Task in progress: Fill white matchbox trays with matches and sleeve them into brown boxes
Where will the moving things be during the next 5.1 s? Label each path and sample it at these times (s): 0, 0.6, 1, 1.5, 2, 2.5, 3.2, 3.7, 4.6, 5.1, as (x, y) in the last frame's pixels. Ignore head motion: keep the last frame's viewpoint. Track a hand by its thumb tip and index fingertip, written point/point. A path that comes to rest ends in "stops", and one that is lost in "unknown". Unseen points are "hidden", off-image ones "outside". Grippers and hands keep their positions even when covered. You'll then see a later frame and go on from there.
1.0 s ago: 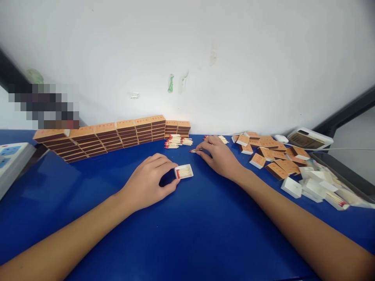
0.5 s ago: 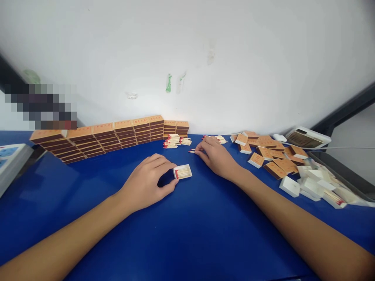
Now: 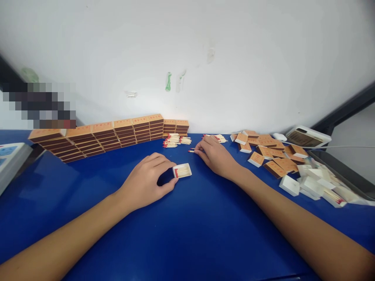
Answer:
red-tipped wooden match: (193, 151) (183, 165) (182, 168) hidden hidden hidden hidden hidden hidden hidden
red-tipped wooden match: hidden hidden hidden hidden hidden (183, 144) (190, 150) (190, 150) (185, 155) (179, 167)
right hand: (196, 150)/(196, 153) (186, 163)/(185, 168) (185, 163)/(184, 168) (199, 149)/(198, 149) (191, 145)/(191, 148) (188, 142)/(187, 146) (193, 148)/(194, 151) (194, 149)/(194, 151) (189, 154)/(190, 157) (183, 170)/(184, 172)

